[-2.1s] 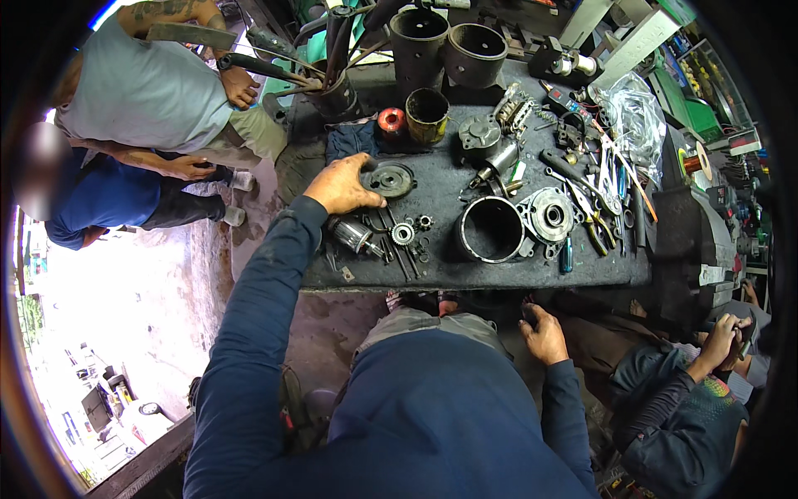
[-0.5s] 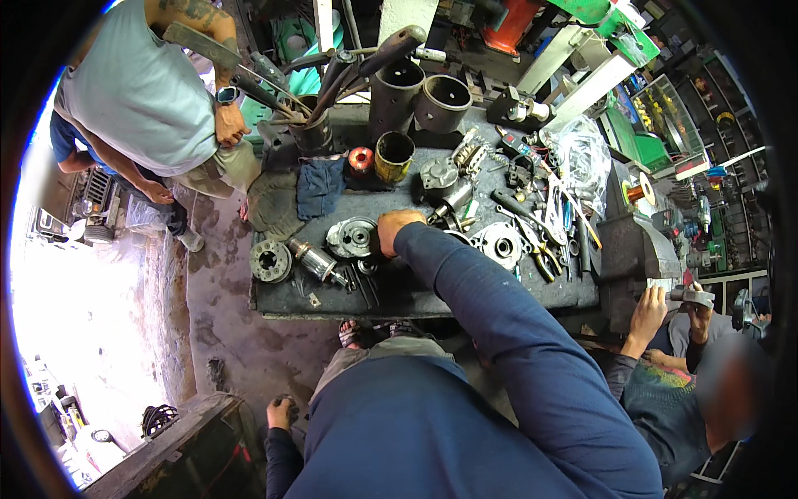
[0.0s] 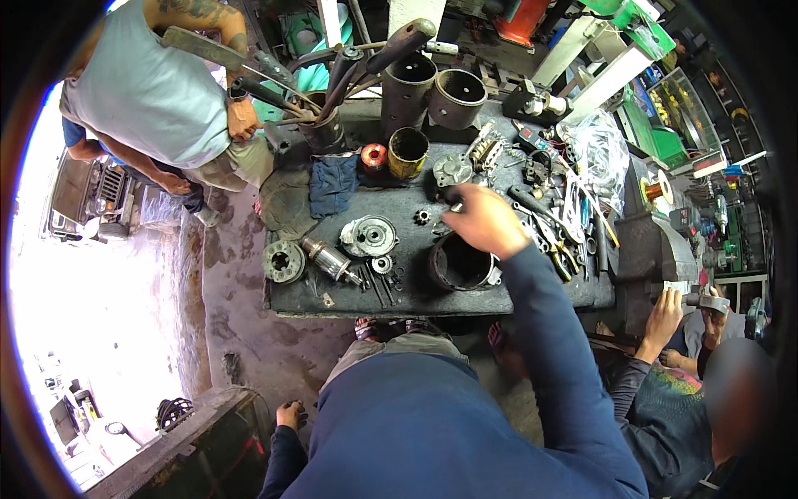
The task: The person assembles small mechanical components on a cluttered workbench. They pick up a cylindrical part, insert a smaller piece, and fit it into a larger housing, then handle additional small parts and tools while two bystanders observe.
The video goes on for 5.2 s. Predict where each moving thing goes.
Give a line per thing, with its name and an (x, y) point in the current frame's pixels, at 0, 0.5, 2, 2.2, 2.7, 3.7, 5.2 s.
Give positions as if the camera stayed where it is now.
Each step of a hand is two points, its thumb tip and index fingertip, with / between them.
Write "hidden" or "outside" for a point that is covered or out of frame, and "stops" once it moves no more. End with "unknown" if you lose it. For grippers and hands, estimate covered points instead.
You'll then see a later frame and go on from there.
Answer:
starter drive shaft with round clutch: (460, 210) (460, 210) (475, 208) (434, 223) (375, 254) (350, 269) (180, 401)
left hand: (299, 400)/(300, 402) (291, 353)/(290, 354) (365, 320)/(363, 301) (395, 222)/(433, 229) (379, 241)/(391, 234) (345, 256)/(363, 243) (164, 403)/(166, 391)
right hand: (450, 214)/(455, 199) (486, 377)/(492, 370) (486, 199)/(492, 195) (474, 243)/(482, 232) (430, 262)/(424, 292) (400, 283)/(403, 294) (201, 403)/(195, 392)

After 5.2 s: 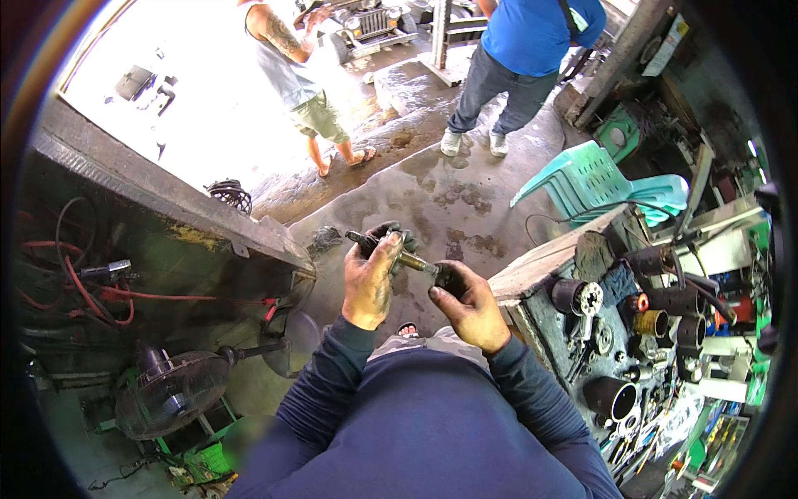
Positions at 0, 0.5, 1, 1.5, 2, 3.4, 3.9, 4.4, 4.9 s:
starter drive shaft with round clutch: (393, 252) (388, 203) (458, 199) (487, 243) (505, 262) (507, 253) (516, 258) (542, 286) (560, 312)
left hand: (387, 235)/(393, 228) (385, 192)/(383, 185) (461, 210)/(454, 194) (490, 237)/(489, 241) (507, 243)/(503, 260) (503, 222)/(507, 264) (516, 230)/(510, 263) (528, 293)/(561, 272) (538, 318)/(572, 303)
right hand: (432, 290)/(431, 273) (427, 207)/(416, 215) (487, 201)/(482, 197) (514, 251)/(508, 244) (532, 269)/(527, 261) (542, 264)/(534, 257) (553, 267)/(544, 262) (561, 295)/(555, 297) (581, 335)/(580, 321)

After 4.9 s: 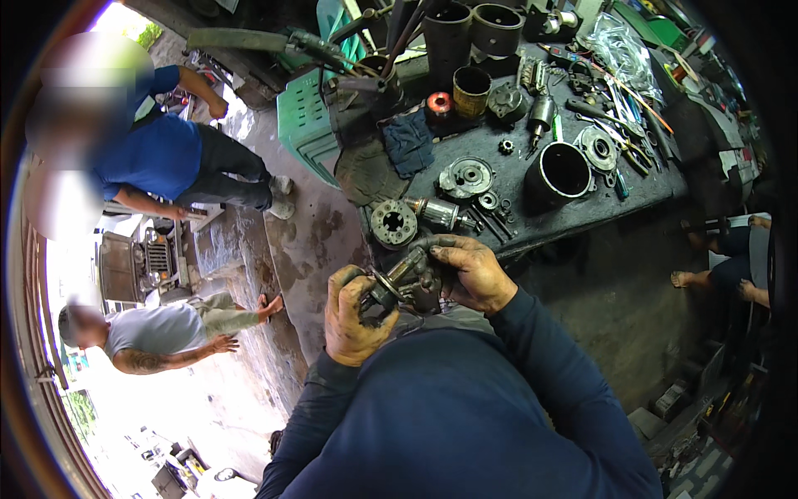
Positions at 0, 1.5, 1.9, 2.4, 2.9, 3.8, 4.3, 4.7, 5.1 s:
small pinion gear: (506, 147) (506, 147) (506, 147) (506, 147) (506, 147) (506, 147) (506, 147) (506, 147) (499, 166)
starter drive shaft with round clutch: (388, 286) (418, 279) (419, 279) (413, 283) (408, 282) (409, 286) (406, 292) (381, 279) (395, 252)
left hand: (392, 309)/(372, 281) (412, 297)/(426, 291) (420, 302)/(430, 294) (412, 306)/(406, 275) (424, 307)/(395, 264) (418, 298)/(398, 278) (395, 291)/(393, 283) (352, 274)/(379, 261) (368, 252)/(385, 241)
right hand: (434, 247)/(415, 244) (449, 250)/(431, 241) (448, 252)/(429, 242) (441, 255)/(436, 255) (451, 261)/(440, 257) (451, 264)/(439, 259) (438, 277)/(437, 271) (495, 176)/(499, 172) (500, 143)/(500, 142)

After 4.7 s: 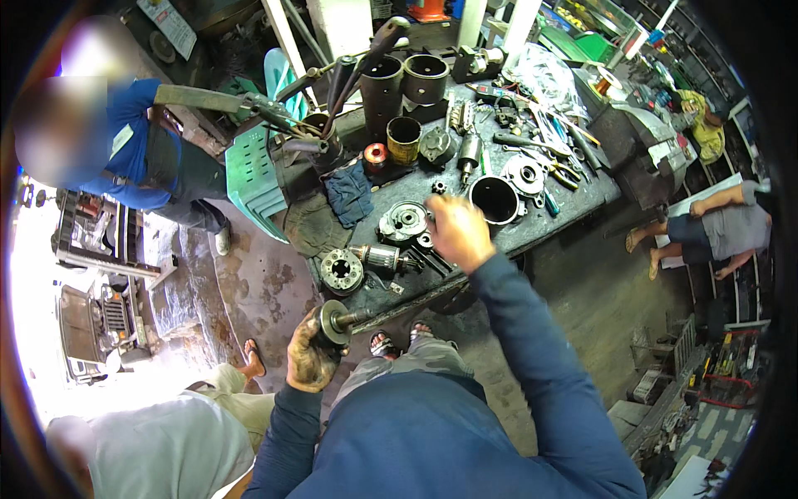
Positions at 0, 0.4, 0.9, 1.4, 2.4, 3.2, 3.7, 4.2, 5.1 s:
small pinion gear: (439, 187) (434, 205) (425, 235) (434, 247) (430, 260) (434, 212) (436, 189) (436, 189) hidden
starter drive shaft with round clutch: (335, 322) (345, 296) (397, 276) (408, 268) (398, 281) (376, 277) (393, 295) (409, 323) (392, 313)
left hand: (309, 320)/(332, 306) (321, 298)/(335, 286) (374, 276)/(380, 271) (395, 267)/(394, 262) (396, 281)/(383, 269) (342, 276)/(370, 267) (363, 298)/(382, 288) (406, 323)/(389, 316) (377, 318)/(376, 304)
right hand: (430, 216)/(433, 212) (434, 185)/(433, 184) (433, 247)/(410, 228) (440, 265)/(421, 241) (431, 268)/(420, 255) (429, 191)/(425, 189) (429, 278)/(415, 255) (431, 292)/(432, 297) (433, 186)/(428, 179)

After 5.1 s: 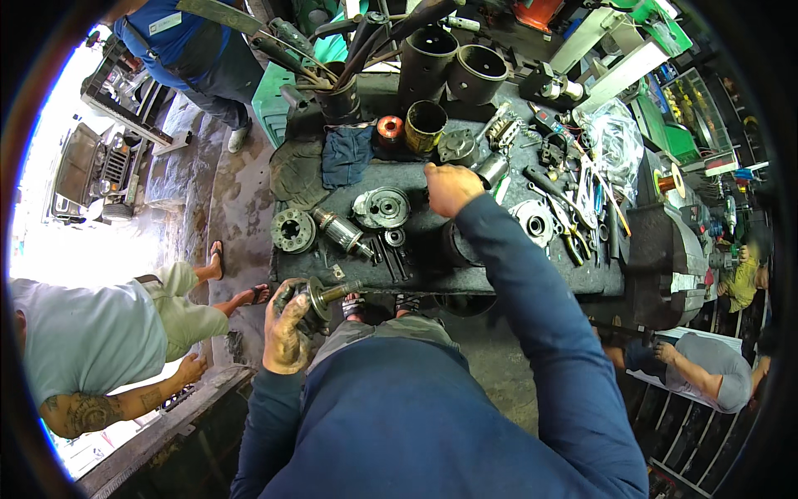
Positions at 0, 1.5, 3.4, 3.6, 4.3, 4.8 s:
starter drive shaft with round clutch: (317, 297) (327, 289) (325, 287) (325, 286) (328, 279) (332, 283)
left hand: (298, 297)/(310, 280) (308, 281)/(320, 269) (305, 277)/(320, 264) (304, 276)/(319, 264) (303, 267)/(324, 257) (308, 272)/(328, 259)
right hand: (435, 186)/(434, 176) (437, 285)/(445, 274) (424, 292)/(431, 272) (426, 287)/(435, 265) stops

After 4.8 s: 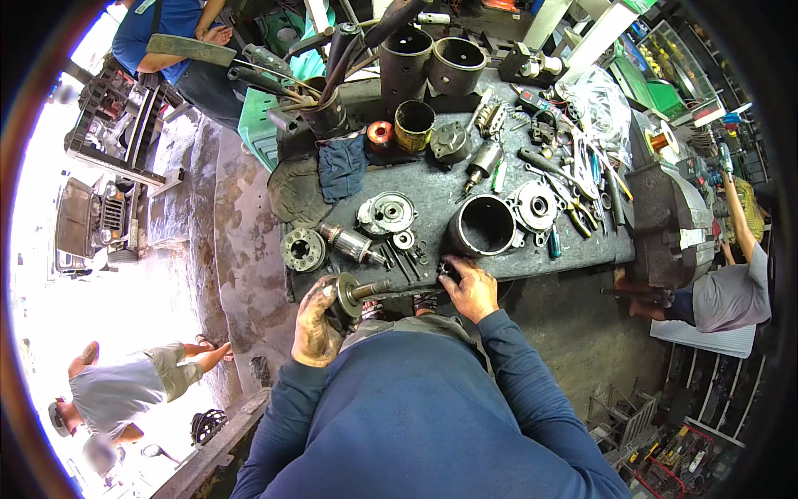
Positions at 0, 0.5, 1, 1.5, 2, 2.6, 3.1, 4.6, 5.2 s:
starter drive shaft with round clutch: (349, 294) (349, 296) (351, 297) (353, 294) (356, 291) (366, 289) (370, 282) (379, 291) (385, 300)
left hand: (324, 288)/(342, 272) (325, 288)/(342, 273) (331, 291)/(343, 279) (337, 285)/(348, 275) (347, 295)/(347, 271) (361, 293)/(359, 266) (363, 285)/(363, 259) (352, 284)/(368, 277) (359, 294)/(374, 285)
right hand: (443, 279)/(448, 259) (442, 281)/(452, 258) (449, 295)/(451, 285) (394, 300)/(394, 281) (395, 279)/(398, 280) (407, 284)/(409, 278) (472, 293)/(477, 299) (517, 311)/(517, 316) (519, 324)/(523, 324)

